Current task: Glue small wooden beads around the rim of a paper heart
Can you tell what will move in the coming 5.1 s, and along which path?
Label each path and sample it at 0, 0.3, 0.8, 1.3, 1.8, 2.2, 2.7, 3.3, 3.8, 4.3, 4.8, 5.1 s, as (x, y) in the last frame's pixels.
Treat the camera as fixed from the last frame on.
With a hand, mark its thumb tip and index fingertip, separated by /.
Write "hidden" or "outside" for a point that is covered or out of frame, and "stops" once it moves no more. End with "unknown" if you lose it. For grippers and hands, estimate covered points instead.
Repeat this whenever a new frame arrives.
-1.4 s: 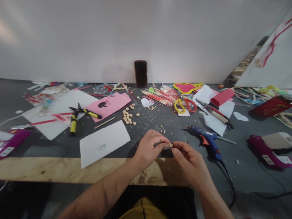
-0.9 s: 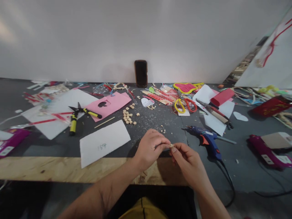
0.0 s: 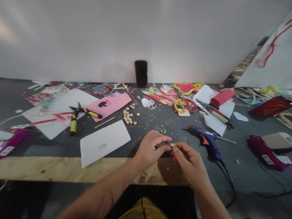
blue hot glue gun: (206, 138) (206, 138) (206, 138) (206, 138) (206, 138) (206, 138) (206, 138) (209, 139) (225, 148) (210, 158) (196, 164) (195, 163)
left hand: (171, 146)/(173, 141) (171, 145)/(173, 143) (172, 146)/(173, 148) (172, 145)/(173, 147) (169, 145)/(172, 140) (162, 137)/(165, 134) (160, 135)/(161, 130) (167, 129)/(165, 129) (167, 129)/(166, 130) (164, 139)/(163, 138) (162, 142)/(162, 140) (162, 142)/(162, 139)
right hand: (172, 147)/(171, 152) (173, 148)/(172, 153) (172, 148)/(173, 156) (172, 148)/(170, 150) (174, 147)/(172, 149) (173, 147)/(175, 152) (194, 146)/(193, 144) (207, 143)/(212, 143) (221, 154)/(214, 146) (198, 161)/(191, 156) (190, 168)/(182, 168) (188, 167)/(181, 170)

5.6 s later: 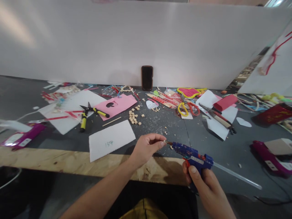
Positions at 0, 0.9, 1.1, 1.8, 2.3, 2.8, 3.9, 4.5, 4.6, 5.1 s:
blue hot glue gun: (196, 159) (195, 159) (201, 157) (209, 140) stops
glued cluster of wooden beads: (172, 148) (172, 148) (172, 148) (172, 148) (171, 147) (171, 151) (171, 156) stops
tiny wooden bead: (166, 142) (165, 142) (164, 141) (166, 144) (166, 146) (168, 151) hidden hidden hidden hidden
left hand: (166, 143)/(166, 140) (166, 142)/(166, 140) (165, 141)/(165, 139) (166, 145)/(166, 143) (165, 147)/(166, 145) (166, 150)/(171, 149) (168, 154)/(173, 155) (166, 156)/(171, 158) stops
right hand: (190, 165)/(184, 171) (189, 166)/(184, 171) (199, 161)/(189, 161) (193, 146)/(190, 141) (174, 147)/(171, 146) (174, 154)/(171, 152) (174, 159)/(172, 154) (174, 160)/(171, 157) stops

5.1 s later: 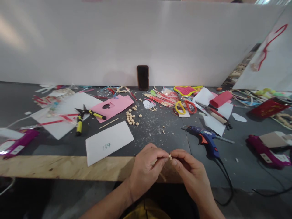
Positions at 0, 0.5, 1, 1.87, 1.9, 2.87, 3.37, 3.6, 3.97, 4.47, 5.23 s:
blue hot glue gun: (206, 137) (206, 137) (206, 137) (206, 137) (206, 137) (208, 144) (209, 148) (200, 150) (191, 154) (189, 153) (188, 153)
glued cluster of wooden beads: (170, 157) (170, 156) (169, 155) (171, 148) stops
tiny wooden bead: hidden hidden hidden hidden hidden hidden hidden (159, 134) (161, 137) (160, 141) (160, 141)
left hand: (165, 156)/(169, 158) (164, 156)/(169, 158) (165, 155)/(169, 154) (161, 132)/(161, 132) (162, 132)/(161, 131) (161, 134)/(162, 134) (159, 130)/(160, 133) (157, 133)/(159, 135) (160, 137)/(161, 137) (161, 142)/(160, 138) (161, 141)/(161, 138)
right hand: (172, 159)/(169, 157) (172, 160)/(170, 157) (171, 158)/(167, 153) (180, 152)/(178, 144) (183, 152)/(181, 144) unknown

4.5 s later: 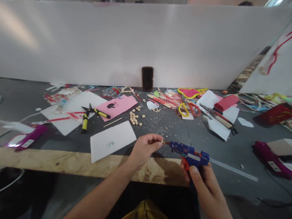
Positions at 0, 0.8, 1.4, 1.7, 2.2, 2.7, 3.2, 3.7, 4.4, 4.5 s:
blue hot glue gun: (192, 156) (192, 156) (194, 156) (206, 139) (205, 141) stops
glued cluster of wooden beads: (173, 151) (173, 151) (173, 151) (173, 151) (173, 151) (172, 150) (170, 154) (170, 155) (171, 158) (171, 158)
tiny wooden bead: (163, 142) (163, 143) (162, 142) (164, 146) (166, 148) (167, 150) (168, 154) hidden hidden hidden
left hand: (164, 143)/(163, 139) (164, 143)/(163, 140) (163, 142)/(162, 140) (165, 145)/(165, 144) (166, 149)/(167, 147) (165, 150)/(168, 149) (166, 154)/(170, 154) (165, 155)/(168, 157) (167, 156)/(169, 158) (168, 157)/(170, 160)
right hand: (192, 166)/(186, 162) (191, 165)/(186, 162) (196, 164)/(189, 160) (208, 139)/(204, 145) (189, 152)/(186, 147) (174, 152)/(172, 149) (172, 156)/(169, 153) (173, 158)/(169, 155) (174, 161)/(171, 156) (174, 162)/(171, 155)

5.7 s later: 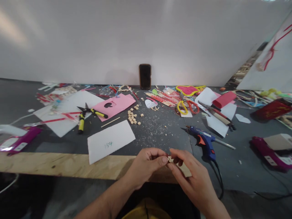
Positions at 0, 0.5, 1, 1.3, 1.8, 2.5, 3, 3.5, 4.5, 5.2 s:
left hand: (171, 157)/(170, 160) (171, 160)/(169, 164) (170, 159)/(168, 166) (171, 159)/(168, 167) (169, 154)/(170, 157) (169, 155)/(169, 159) (170, 155)/(169, 164) (172, 162)/(169, 164) (172, 160)/(170, 163) (173, 163)/(172, 163)
right hand: (172, 163)/(169, 154) (172, 163)/(167, 158) (172, 165)/(167, 161) (172, 164)/(166, 161) (173, 161)/(172, 161) (172, 160)/(169, 160) (171, 163)/(169, 155) (172, 162)/(167, 157) (174, 161)/(169, 158) (174, 160)/(170, 159)

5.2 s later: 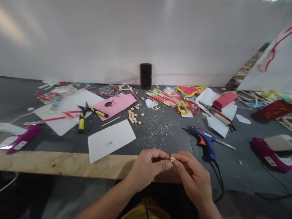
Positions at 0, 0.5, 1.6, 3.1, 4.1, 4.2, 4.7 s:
glued cluster of wooden beads: (172, 159) (172, 162) (171, 158) (170, 161) (169, 160) (171, 154) (168, 147)
left hand: (174, 163)/(173, 163) (173, 160)/(173, 167) (172, 158)/(170, 158) (170, 158)/(170, 162) (169, 156)/(169, 161) (166, 153)/(166, 153) (162, 129)/(165, 127)
right hand: (175, 160)/(171, 159) (174, 162)/(170, 159) (173, 161)/(172, 158) (172, 164)/(170, 160) (173, 162)/(169, 158) (174, 157)/(170, 153) (171, 150)/(169, 143)

